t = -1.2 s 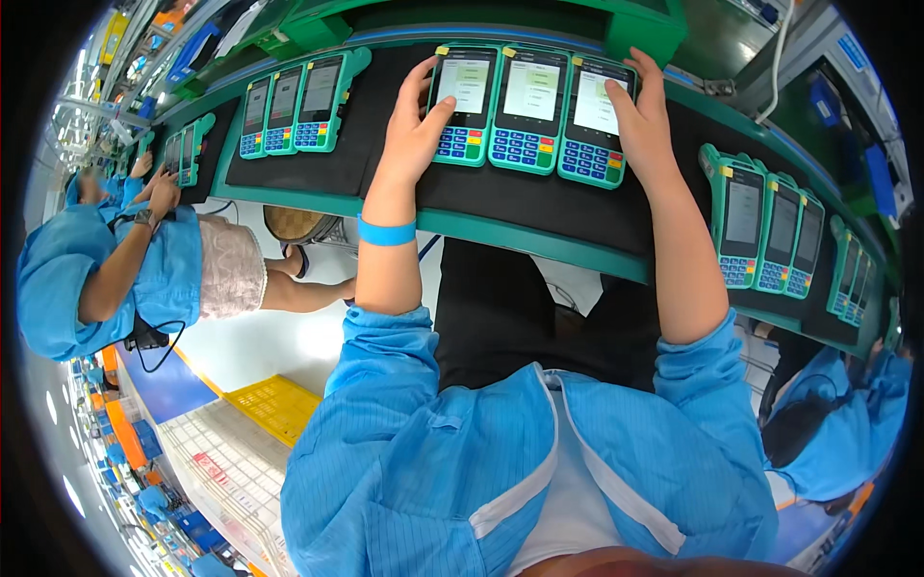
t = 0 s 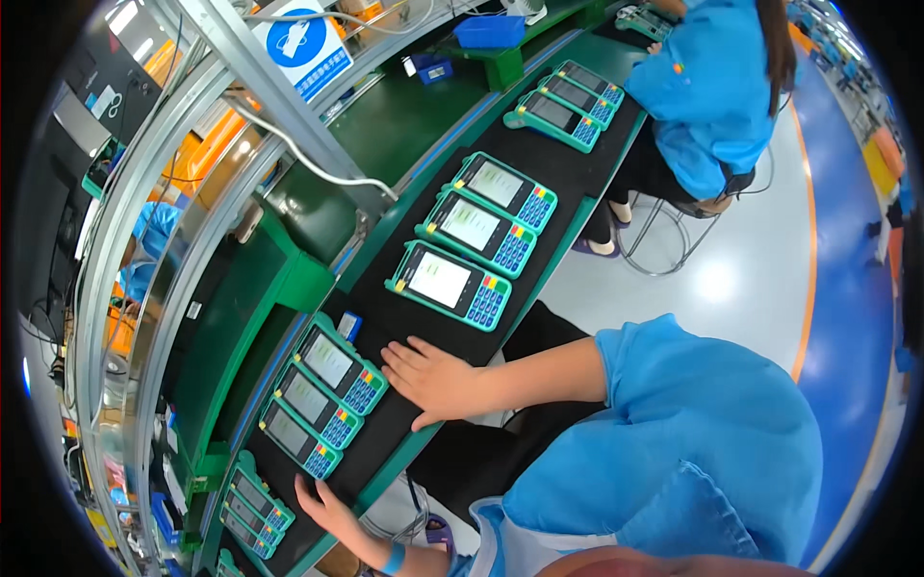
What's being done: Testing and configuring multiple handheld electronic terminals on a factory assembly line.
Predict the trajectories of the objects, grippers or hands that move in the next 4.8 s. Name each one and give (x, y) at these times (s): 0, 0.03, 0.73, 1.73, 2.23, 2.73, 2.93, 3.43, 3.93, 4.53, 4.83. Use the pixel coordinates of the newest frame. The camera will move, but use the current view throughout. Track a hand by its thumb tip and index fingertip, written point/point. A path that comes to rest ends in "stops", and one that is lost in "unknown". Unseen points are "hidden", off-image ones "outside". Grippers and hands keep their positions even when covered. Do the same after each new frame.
black mat with three teal terminals: (321, 401) (321, 400) (322, 401) (439, 255) (441, 252) (437, 261) stops
black mat with three teal terminals: (253, 511) (253, 511) (253, 511) (253, 511) (253, 511) (257, 508) (264, 496) (304, 454) (322, 439) (318, 448) (317, 451)
black mat with three teal terminals: (476, 235) (476, 235) (477, 234) (580, 120) (581, 120) (584, 130) stops
left hand: (313, 481)/(293, 474) (323, 489)/(300, 483) (350, 509)/(320, 499) (464, 412)/(413, 379) (326, 507)/(303, 502) (315, 516)/(291, 498) (328, 478)/(301, 461) (410, 443)/(387, 419) (446, 425)/(430, 411) (454, 422)/(428, 399) (454, 424)/(430, 406)
right hand: (418, 426)/(388, 367) (418, 425)/(388, 367) (429, 399)/(400, 380) (567, 232)/(540, 221) (592, 238)/(544, 219) (585, 230)/(552, 213) (586, 227)/(554, 211) (582, 223)/(557, 204) (569, 211)/(545, 202) (346, 569)/outside (308, 540)/outside

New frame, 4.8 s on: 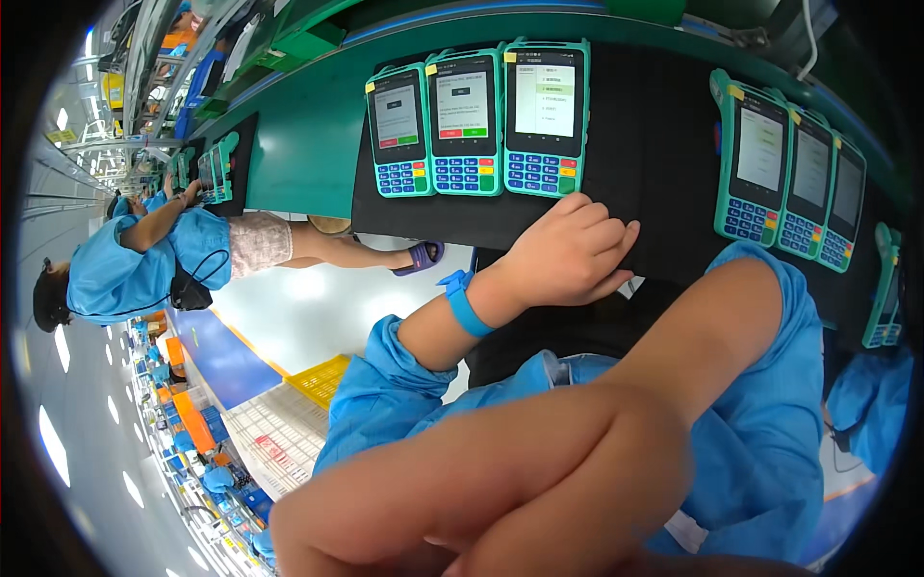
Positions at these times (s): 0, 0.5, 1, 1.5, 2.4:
left hand: (621, 271)/(633, 235) (467, 199)/(460, 157) (473, 181)/(459, 140) (419, 170)/(402, 141) (474, 125)/(457, 92)
right hand: outside (459, 572)/outside (466, 562)/(302, 548) (375, 547)/(270, 506) (396, 537)/(328, 551)

